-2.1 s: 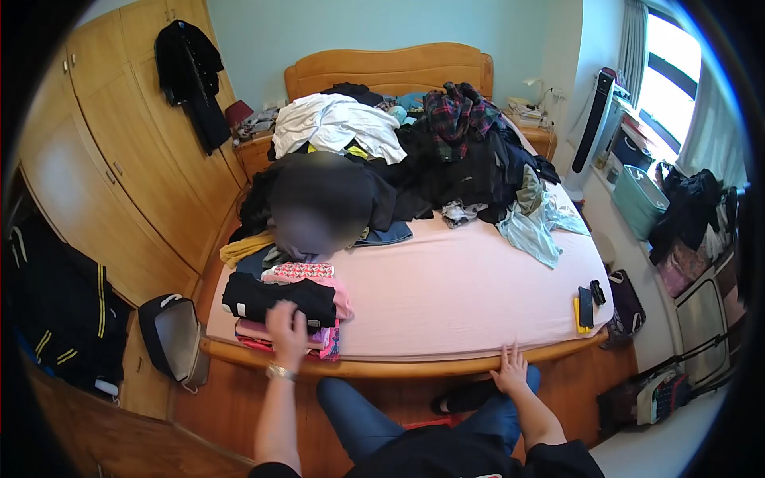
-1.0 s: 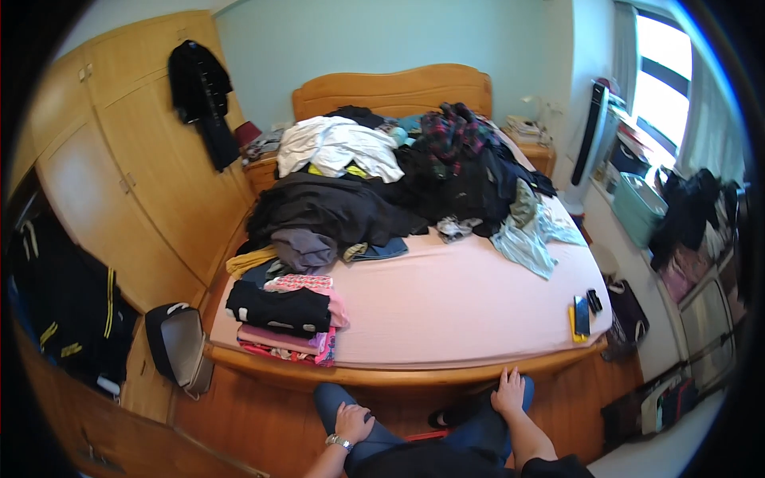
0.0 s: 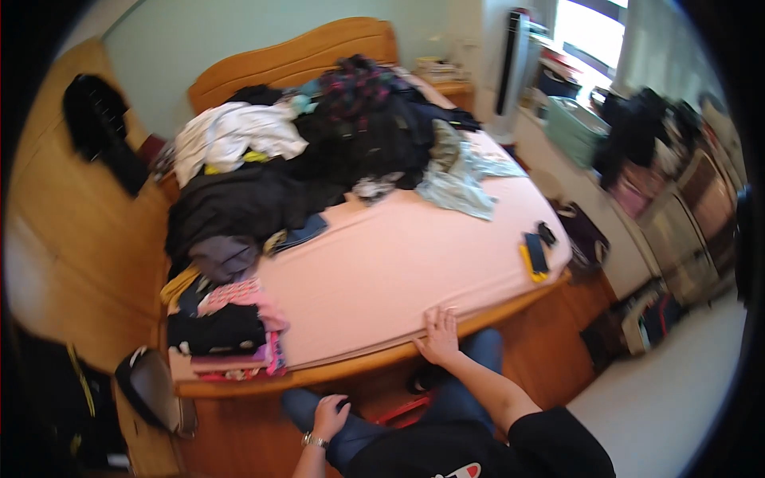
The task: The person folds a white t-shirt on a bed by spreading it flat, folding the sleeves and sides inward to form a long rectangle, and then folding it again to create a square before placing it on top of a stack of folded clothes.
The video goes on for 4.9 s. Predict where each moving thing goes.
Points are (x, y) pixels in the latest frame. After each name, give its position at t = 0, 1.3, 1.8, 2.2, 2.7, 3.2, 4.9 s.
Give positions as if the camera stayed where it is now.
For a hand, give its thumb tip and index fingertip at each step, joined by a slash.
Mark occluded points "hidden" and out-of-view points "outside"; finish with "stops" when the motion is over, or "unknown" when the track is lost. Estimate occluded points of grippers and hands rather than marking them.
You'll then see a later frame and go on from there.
white t-shirt: (225, 137) (225, 137) (364, 275) (393, 296) (410, 309) (397, 291) (409, 295)
left hand: (349, 405)/(346, 399) (216, 154)/(214, 151) (423, 307)/(427, 300) (373, 360)/(363, 354) (366, 349)/(372, 354) (310, 327)/(324, 309) (355, 273)/(358, 279)
right hand: (416, 339)/(430, 311) (389, 353)/(377, 318) (382, 299)/(386, 289) (434, 305)/(426, 301) (445, 291)/(431, 287) (465, 231)/(448, 227) (392, 313)/(396, 306)

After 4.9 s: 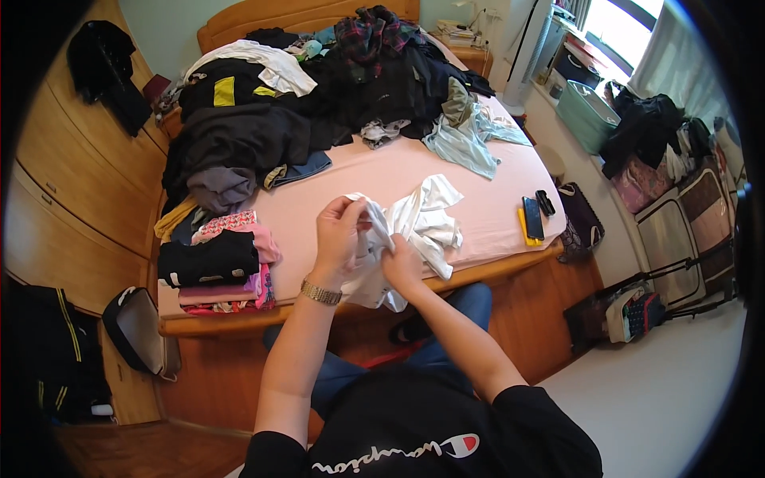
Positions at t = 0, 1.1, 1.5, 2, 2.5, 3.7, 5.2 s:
white t-shirt: (404, 237) (389, 236) (381, 242) (394, 248) (409, 173) (340, 276) (401, 252)
left hand: (356, 201)/(358, 208) (283, 208)/(279, 221) (321, 195)/(331, 195) (348, 225)/(348, 220) (274, 134)/(283, 121) (297, 316)/(301, 305) (293, 321)/(302, 316)
right hand: (386, 251)/(391, 244) (469, 190)/(471, 191) (396, 249)/(397, 222) (399, 195)/(394, 187) (536, 133)/(533, 128) (373, 317)/(376, 316) (498, 270)/(499, 269)

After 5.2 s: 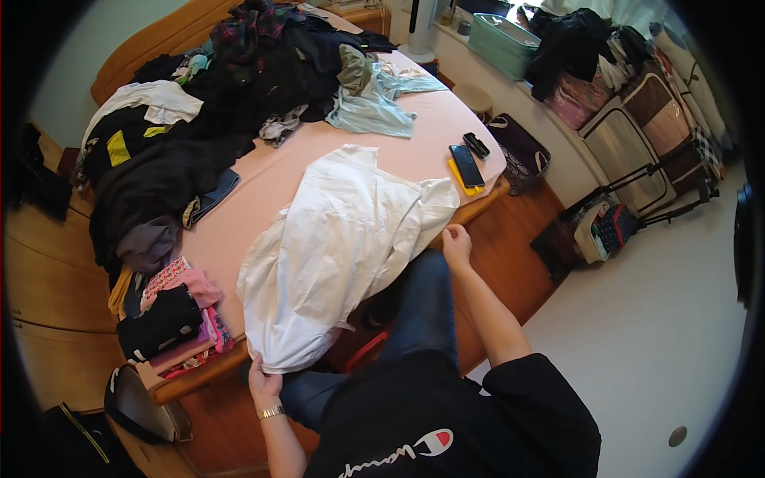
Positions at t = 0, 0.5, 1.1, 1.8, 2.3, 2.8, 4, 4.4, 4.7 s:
white t-shirt: (335, 245) (332, 249) (342, 277) (349, 279) (360, 288) (213, 85) (312, 223) stops
left hand: (256, 354)/(263, 345) (273, 362)/(275, 354) (287, 383)/(295, 376) (225, 358)/(227, 345) (287, 395)/(285, 378) (49, 176)/(58, 170) (290, 338)/(294, 333) (276, 354)/(284, 349) (275, 354)/(280, 346)
right hand: (441, 231)/(442, 229) (386, 234)/(399, 234) (456, 268)/(431, 269) (480, 235)/(465, 231) (486, 280)/(471, 278) outside (423, 222)/(424, 219) (453, 215)/(447, 214) (377, 257)/(376, 243)

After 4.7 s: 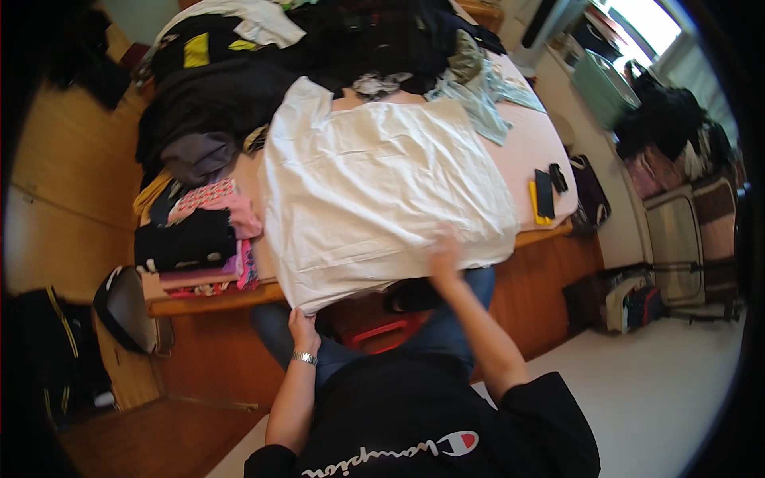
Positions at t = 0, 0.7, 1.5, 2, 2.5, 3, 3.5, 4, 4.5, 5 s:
white t-shirt: (382, 194) (382, 200) (386, 199) (388, 201) (388, 207) (384, 196) (380, 199) (399, 224) (394, 251) (375, 74)
left hand: (296, 305)/(303, 300) (285, 310)/(290, 303) (287, 300)/(297, 299) (301, 307)/(301, 302) (295, 308)/(295, 304) (293, 309)/(293, 305) (295, 310)/(295, 306) (306, 315)/(308, 310) (283, 348)/(287, 336) (165, 69)/(188, 61)
right hand: (434, 248)/(438, 234) (516, 234)/(524, 233) (500, 226)/(508, 229) (514, 219)/(511, 224) (507, 245)/(505, 253) (509, 186)/(506, 180) (488, 231)/(490, 229) (533, 259)/(536, 256) (553, 290)/(549, 289) (584, 22)/(589, 26)

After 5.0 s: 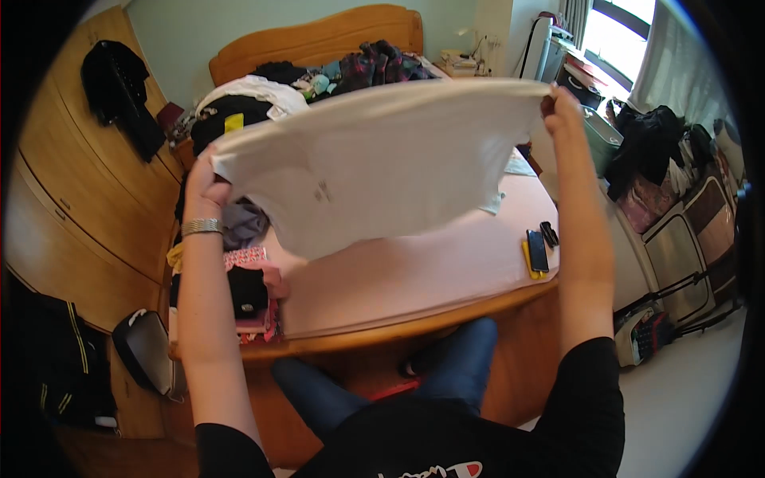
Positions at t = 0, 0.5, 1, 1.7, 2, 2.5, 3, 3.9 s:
white t-shirt: (382, 161) (376, 176) (402, 288) (376, 206) (368, 117) (388, 229) (397, 264) (384, 243)
left hand: (217, 140)/(235, 137) (216, 234)/(224, 228) (328, 370)/(332, 369) (232, 180)/(247, 182) (171, 129)/(192, 123) (285, 306)/(295, 302) (316, 359)/(323, 362) (300, 306)/(291, 302)
right hand: (549, 83)/(554, 85) (566, 180)/(564, 175) (531, 305)/(534, 304) (535, 128)/(531, 128) (578, 89)/(577, 87) (522, 255)/(522, 251) (525, 297)/(527, 295) (497, 248)/(511, 246)

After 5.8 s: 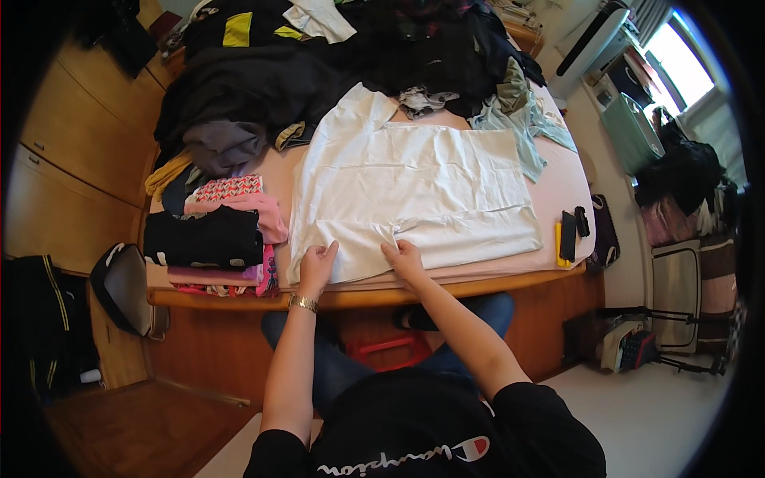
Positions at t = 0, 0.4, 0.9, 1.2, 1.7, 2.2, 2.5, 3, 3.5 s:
white t-shirt: (409, 194) (410, 190) (413, 191) (418, 192) (419, 197) (424, 197) (427, 198) (431, 199) (416, 196)
left hand: (336, 251)/(329, 254) (325, 229)/(323, 230) (321, 219)/(310, 215) (329, 212)/(322, 223) (301, 270)/(294, 261) (286, 271)/(280, 273) (284, 268)/(279, 269) (286, 270)/(281, 272) (295, 273)/(293, 274)
right hand: (386, 243)/(386, 246) (380, 233)/(380, 235) (376, 231)/(379, 235) (385, 229)/(387, 237) (520, 239)/(532, 234) (527, 228)/(534, 225) (527, 234)/(532, 229) (535, 238)/(537, 238) (541, 245)/(540, 249)

